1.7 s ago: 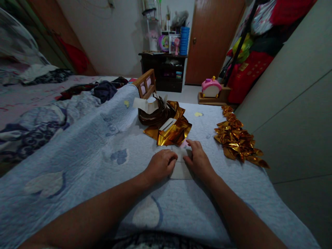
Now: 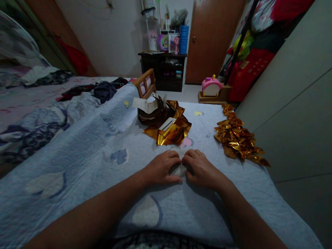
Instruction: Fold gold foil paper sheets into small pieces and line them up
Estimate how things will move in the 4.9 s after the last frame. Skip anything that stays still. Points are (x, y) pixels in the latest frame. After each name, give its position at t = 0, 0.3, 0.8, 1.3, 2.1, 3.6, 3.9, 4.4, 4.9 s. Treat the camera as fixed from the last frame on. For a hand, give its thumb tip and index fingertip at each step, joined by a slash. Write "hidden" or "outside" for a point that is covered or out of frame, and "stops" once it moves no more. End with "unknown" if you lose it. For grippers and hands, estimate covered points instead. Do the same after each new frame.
gold foil paper sheet with white back: (182, 166) (182, 165) (182, 163) (181, 165) (180, 160) (180, 153) stops
left hand: (184, 184)/(183, 166) (180, 177)/(182, 167) (181, 164)/(182, 165) (184, 184)/(183, 163) (175, 160)/(175, 162) (179, 153)/(179, 150) (179, 156)/(180, 153) stops
right hand: (189, 171)/(184, 167) (189, 168)/(184, 166) (189, 170)/(184, 164) (192, 169)/(186, 167) (186, 159)/(187, 162) (186, 155)/(185, 154) (185, 156)/(184, 153) (185, 154)/(184, 157) (185, 155)/(184, 159)

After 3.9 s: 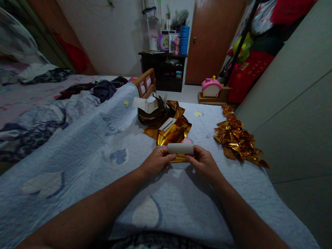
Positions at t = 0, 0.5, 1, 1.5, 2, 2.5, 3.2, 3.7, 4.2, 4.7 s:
right hand: (185, 156)/(185, 154) (185, 155)/(184, 158) (185, 155)/(184, 160) (186, 155)/(183, 158) (186, 155)/(183, 159) (186, 157)/(180, 154) (185, 157)/(180, 156) (185, 156)/(182, 159) (186, 157)/(181, 160) (185, 158)/(179, 156)

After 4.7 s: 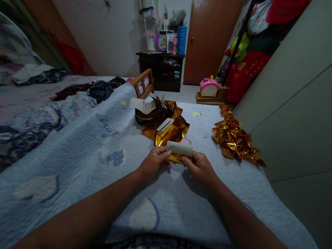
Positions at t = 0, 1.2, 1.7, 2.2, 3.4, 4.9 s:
left hand: (174, 152)/(178, 152) (175, 156)/(177, 153) (176, 156)/(178, 154) (176, 156)/(177, 156) (176, 158)/(177, 157) (171, 158)/(173, 158)
right hand: (183, 158)/(176, 157) (183, 158)/(177, 158) (184, 159)/(185, 165) (183, 158)/(177, 155) stops

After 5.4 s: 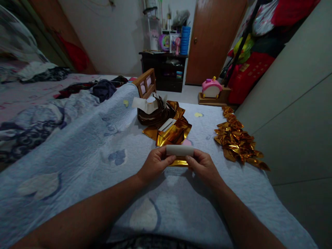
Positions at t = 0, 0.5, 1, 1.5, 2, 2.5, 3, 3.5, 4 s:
left hand: (177, 157)/(179, 151) (176, 156)/(174, 151) (174, 159)/(170, 147) (175, 160)/(173, 151) (175, 156)/(174, 146) (172, 158)/(174, 154) (173, 162)/(177, 165) (174, 164)/(174, 163) (172, 166)/(174, 163)
right hand: (185, 158)/(180, 154) (184, 157)/(180, 154) (182, 157)/(180, 159) (182, 157)/(179, 156) (185, 158)/(186, 150) (187, 159)/(187, 146) (183, 158)/(182, 161) (175, 161)/(181, 160) (177, 163)/(182, 157)

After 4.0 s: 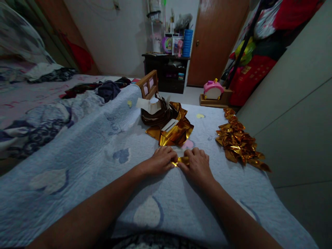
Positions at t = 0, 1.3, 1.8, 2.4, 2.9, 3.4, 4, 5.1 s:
left hand: (174, 166)/(176, 163) (177, 169)/(179, 161) (178, 161)/(181, 162) (179, 162)/(179, 162) (177, 157)/(180, 159) (178, 158)/(182, 159) (181, 165)/(184, 163) (181, 165)/(181, 165)
right hand: (179, 162)/(184, 157) (188, 166)/(187, 163) (191, 161)/(186, 161) (189, 162)/(184, 164) (192, 162)/(186, 162) (193, 162)/(190, 163) (191, 163)/(186, 164) (184, 167)/(183, 169)

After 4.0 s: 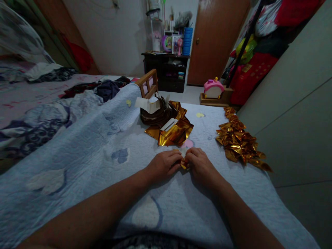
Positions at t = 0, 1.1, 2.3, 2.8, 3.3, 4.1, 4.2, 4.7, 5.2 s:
right hand: (191, 163)/(185, 164) (184, 167)/(182, 170) (185, 164)/(186, 168) (185, 165)/(185, 169) (186, 165)/(186, 169) (186, 164)/(187, 168) (186, 164)/(187, 168) (186, 164)/(185, 164) (184, 163)/(182, 156)

